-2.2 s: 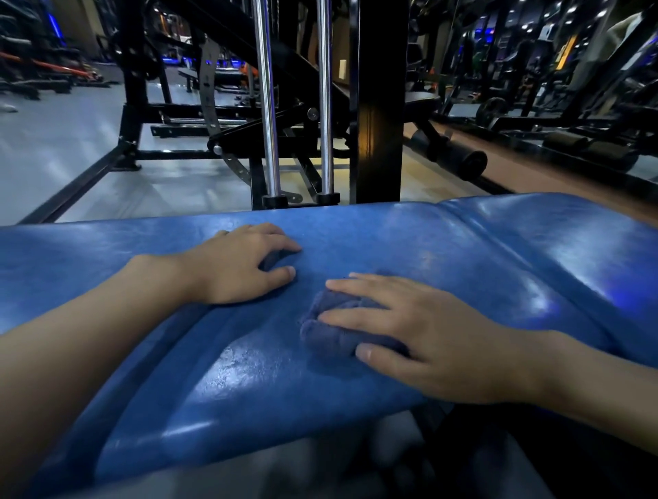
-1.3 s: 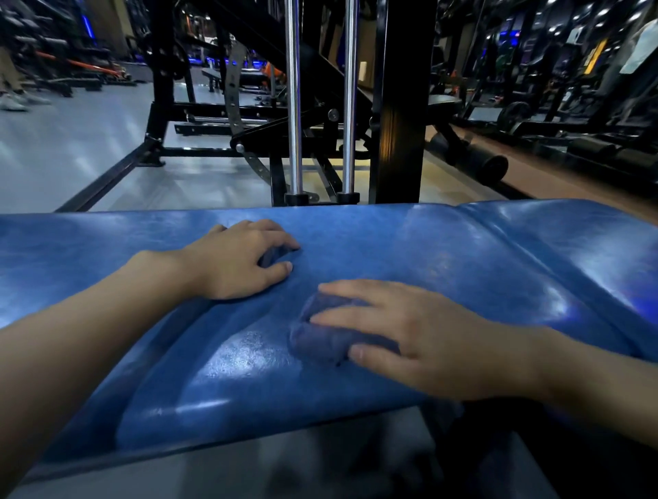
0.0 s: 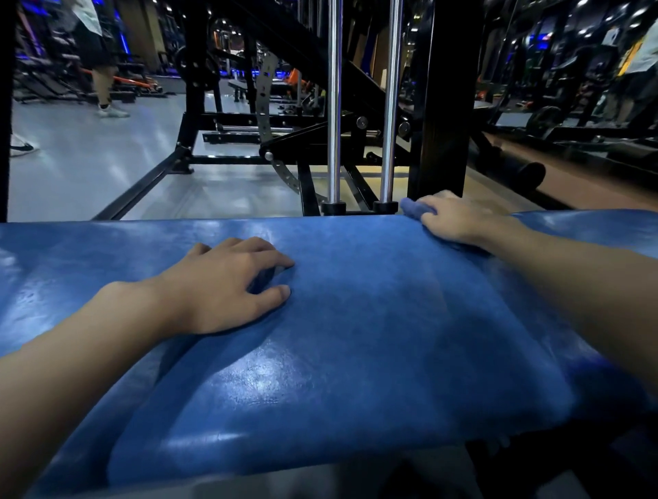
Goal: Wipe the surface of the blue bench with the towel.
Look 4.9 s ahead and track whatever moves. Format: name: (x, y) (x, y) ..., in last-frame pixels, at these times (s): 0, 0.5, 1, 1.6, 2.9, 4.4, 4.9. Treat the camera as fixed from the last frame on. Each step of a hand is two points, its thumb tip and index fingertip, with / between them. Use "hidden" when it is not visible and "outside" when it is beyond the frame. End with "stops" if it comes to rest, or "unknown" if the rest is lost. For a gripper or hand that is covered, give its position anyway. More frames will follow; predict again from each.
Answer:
purple-blue towel: (418, 209) (317, 360) (370, 220) (343, 367) (400, 338) (262, 224) (340, 379)
left hand: (291, 285)/(295, 260) (286, 279)/(293, 255) (267, 282)/(281, 253) (369, 333)/(384, 287) (415, 359)/(422, 319) (272, 230)/(263, 210) (341, 409)/(374, 350)
right hand: (425, 213)/(415, 207) (346, 372)/(301, 336) (376, 232)/(360, 213) (431, 265)/(411, 247) (444, 283)/(430, 288) (406, 304)/(391, 276) (399, 293)/(389, 274)

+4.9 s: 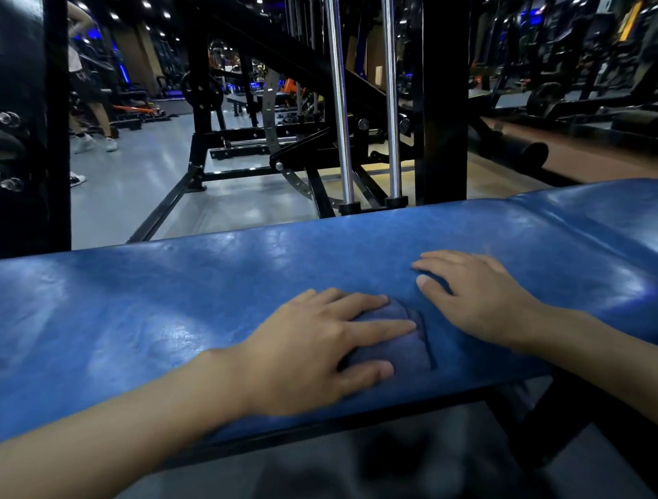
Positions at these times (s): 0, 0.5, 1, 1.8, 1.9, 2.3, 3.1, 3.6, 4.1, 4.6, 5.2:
purple-blue towel: (382, 342) (282, 227) (336, 321) (315, 341) (310, 320) (240, 232) (212, 237) (273, 353) (195, 237) (259, 351) (196, 255)
left hand: (387, 362)/(406, 318) (285, 230)/(286, 213) (335, 334)/(361, 294) (313, 363)/(343, 319) (306, 336)/(333, 295) (244, 237)/(247, 218) (218, 241)/(221, 221) (272, 381)/(302, 329) (201, 242)/(203, 219) (256, 372)/(289, 321) (198, 262)/(212, 237)
right hand: (421, 273)/(409, 259) (402, 292)/(389, 269) (382, 293)/(374, 266) (377, 288)/(367, 269) (364, 291)/(354, 268) (354, 302)/(345, 274) (332, 307)/(325, 280) (331, 288)/(325, 277) (317, 306)/(311, 279) (323, 292)/(317, 282) (275, 324)/(278, 292)

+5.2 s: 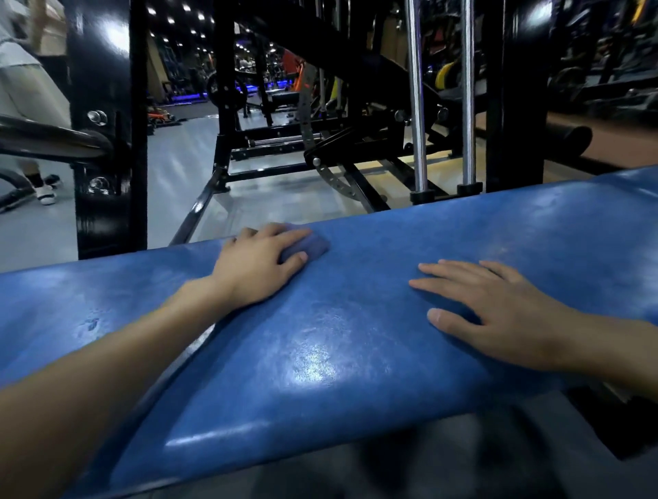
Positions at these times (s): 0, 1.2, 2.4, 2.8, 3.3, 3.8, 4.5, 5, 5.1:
purple-blue towel: (300, 246) (374, 359) (288, 293) (231, 247) (266, 316) (221, 276) (178, 244) (201, 388) (206, 348)
left hand: (305, 252)/(311, 227) (378, 387)/(408, 335) (289, 303)/(309, 266) (234, 254)/(244, 231) (259, 325)/(289, 285) (226, 281)/(240, 254) (180, 248)/(187, 227) (190, 409)/(239, 354) (192, 359)/(234, 313)
right hand: (436, 308)/(406, 279) (408, 276)/(392, 272) (358, 305)/(349, 281) (356, 307)/(348, 279) (325, 301)/(322, 278) (323, 304)/(319, 283) (262, 322)/(267, 295) (260, 303)/(272, 283) (241, 322)/(260, 295)

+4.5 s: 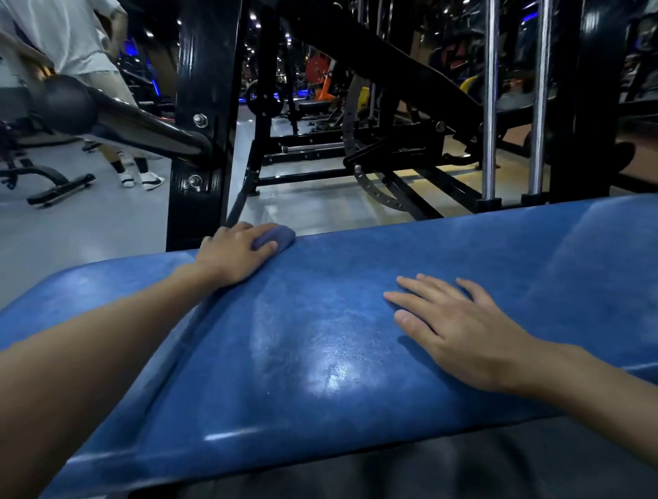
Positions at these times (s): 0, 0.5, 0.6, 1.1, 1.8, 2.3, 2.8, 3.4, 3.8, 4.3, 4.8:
purple-blue towel: (271, 240) (360, 367) (346, 333) (293, 270) (240, 245) (331, 365) (239, 261) (229, 263) (245, 310) (200, 265) (227, 405)
left hand: (275, 243)/(277, 225) (358, 385)/(390, 339) (340, 342)/(367, 302) (296, 276)/(307, 250) (241, 249)/(245, 229) (319, 378)/(352, 333) (245, 266)/(254, 241) (226, 267)/(237, 243) (241, 323)/(267, 287) (199, 272)/(212, 246) (217, 431)/(260, 379)
right hand: (402, 311)/(382, 289) (411, 292)/(390, 278) (395, 309)/(377, 288) (390, 311)/(374, 292) (374, 312)/(359, 294) (372, 284)/(359, 272) (355, 311)/(346, 293) (323, 325)/(316, 302) (325, 328)/(319, 303) (294, 338)/(297, 304) (295, 306)/(299, 296)

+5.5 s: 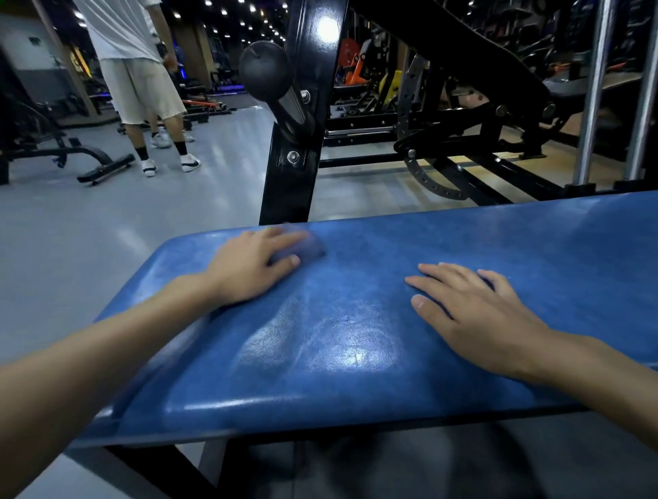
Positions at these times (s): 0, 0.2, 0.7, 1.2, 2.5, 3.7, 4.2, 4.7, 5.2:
purple-blue towel: (295, 250) (366, 338) (250, 224) (341, 359) (207, 239) (196, 356) (143, 364) (71, 427) (114, 408)
left hand: (296, 256)/(306, 231) (362, 361)/(391, 320) (251, 228)/(256, 213) (333, 384)/(370, 339) (209, 245)/(214, 224) (183, 382)/(218, 334) (133, 399)/(165, 345) (32, 417)/(62, 352) (17, 414)/(58, 350)
right hand: (420, 293)/(404, 276) (415, 275)/(402, 283) (383, 296)/(370, 277) (385, 274)/(374, 268) (330, 317)/(326, 290) (299, 317)/(295, 294) (300, 322)/(298, 304) (84, 473)/(65, 394) (63, 460)/(56, 393)

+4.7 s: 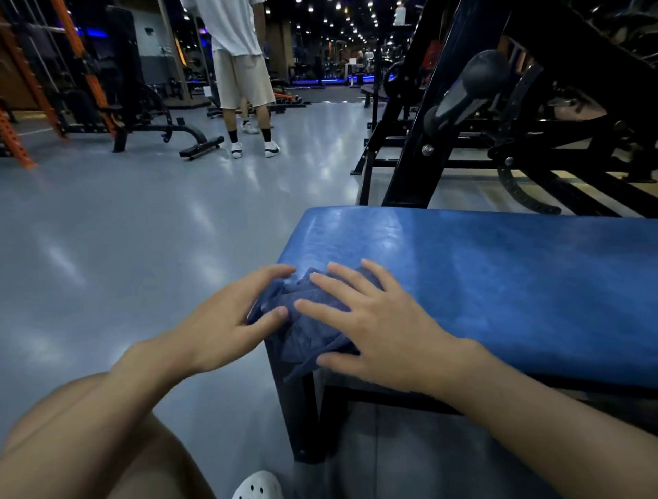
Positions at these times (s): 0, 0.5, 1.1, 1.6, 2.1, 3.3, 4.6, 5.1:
purple-blue towel: (308, 321) (328, 317) (346, 314) (384, 327) (451, 329) (633, 339) outside outside
left hand: (288, 308)/(297, 270) (276, 305)/(292, 268) (284, 325)/(299, 293) (299, 317)/(313, 295) (353, 332)/(360, 299) (515, 357)/(492, 306) (602, 371)/(555, 301) outside/(656, 327)
right hand: (322, 353)/(303, 299) (296, 344)/(289, 298) (320, 311)/(335, 288) (345, 329)/(370, 303) (423, 317)/(446, 302) (610, 330)/(642, 318) outside outside

